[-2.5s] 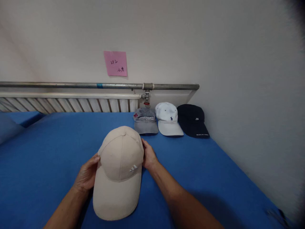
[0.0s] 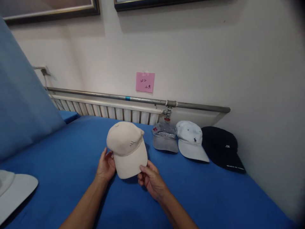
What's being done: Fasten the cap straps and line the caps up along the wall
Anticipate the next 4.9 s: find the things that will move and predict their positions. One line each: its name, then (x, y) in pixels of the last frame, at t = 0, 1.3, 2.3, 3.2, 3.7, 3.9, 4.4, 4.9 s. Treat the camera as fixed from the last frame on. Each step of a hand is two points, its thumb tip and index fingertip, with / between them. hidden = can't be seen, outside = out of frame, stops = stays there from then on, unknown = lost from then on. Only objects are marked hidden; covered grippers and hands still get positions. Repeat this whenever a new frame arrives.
beige baseball cap: (127, 148) (142, 131) stops
white CK logo cap: (11, 191) (11, 191) (11, 191) outside outside hidden hidden hidden
left hand: (109, 150)/(113, 149) (118, 150)/(124, 150) (117, 149)/(122, 149) (39, 203)/(36, 189) unknown
right hand: (139, 165)/(140, 163) (146, 141)/(144, 142) (131, 162)/(130, 157) (133, 195)/(129, 196) (135, 190)/(135, 190) (163, 165)/(149, 170) (177, 180)/(173, 169) unknown

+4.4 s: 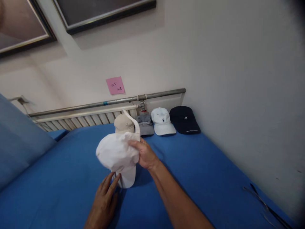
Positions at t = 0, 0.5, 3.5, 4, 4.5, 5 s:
white CK logo cap: (119, 155) (121, 197) (111, 150) (112, 150) (114, 160) (106, 167)
left hand: (117, 190)/(120, 175) (101, 181)/(99, 173) (118, 166)/(120, 160) (119, 166)/(121, 159) (118, 165)/(122, 162) (118, 165)/(121, 164)
right hand: (127, 144)/(125, 138) outside unknown

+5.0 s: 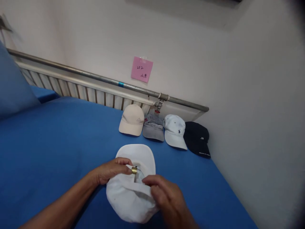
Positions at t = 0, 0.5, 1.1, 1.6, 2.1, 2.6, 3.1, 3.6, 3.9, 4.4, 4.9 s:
left hand: (133, 172)/(133, 170) (133, 172)/(134, 170) (130, 171)/(132, 170) (133, 177)/(132, 178) (134, 176)/(132, 177) (135, 177)/(131, 178) (136, 175)/(132, 174) (130, 170)/(129, 172) (131, 173)/(129, 172) (129, 173)/(128, 173) (128, 172)/(127, 174)
right hand: (147, 187)/(140, 186) (125, 223)/(124, 209) (150, 170)/(149, 170) (145, 176)/(143, 176) (144, 169)/(145, 175) (136, 176)/(139, 180) (140, 174)/(140, 179) (144, 172)/(145, 176) (142, 176)/(143, 178) (142, 173)/(144, 176) (139, 176)/(140, 178)

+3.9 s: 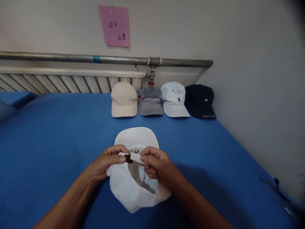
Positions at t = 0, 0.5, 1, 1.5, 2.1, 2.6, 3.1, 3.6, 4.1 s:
left hand: (127, 158)/(127, 156) (125, 158)/(126, 157) (123, 158)/(125, 159) (124, 158)/(125, 158) (123, 161)/(122, 161) (125, 167)/(125, 163) (127, 166)/(125, 165) (126, 166)/(123, 165) (127, 171)/(123, 167)
right hand: (140, 157)/(142, 159) (140, 154)/(143, 157) (138, 158)/(140, 160) (137, 161)/(139, 162) (136, 162)/(138, 165) (134, 164)/(136, 166) (139, 169)/(137, 166) (139, 170)/(139, 161) (138, 172)/(138, 162)

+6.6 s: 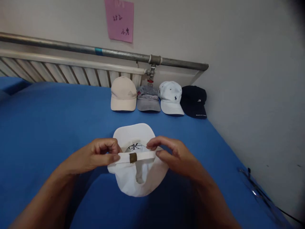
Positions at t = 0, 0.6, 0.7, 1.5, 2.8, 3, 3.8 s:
white CK logo cap: (137, 160) (132, 162) (132, 161) (134, 161) (154, 171) (158, 164) (138, 144)
left hand: (120, 156)/(110, 160) (123, 165)/(116, 168) (123, 166)/(116, 169) (128, 173)/(126, 166) (125, 164)/(129, 166) (110, 159)/(110, 161) (120, 136)/(118, 132)
right hand: (156, 153)/(147, 151) (132, 173)/(134, 175) (131, 173)/(134, 175) (129, 166)/(137, 174) unknown

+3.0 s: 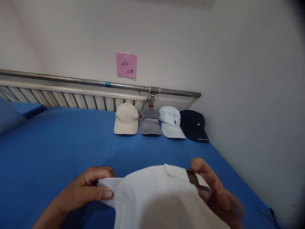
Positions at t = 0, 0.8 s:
white CK logo cap: (160, 200) (140, 173)
left hand: (111, 192)/(110, 194) (122, 163)/(120, 159)
right hand: (218, 196)/(189, 167) (176, 151)/(177, 148)

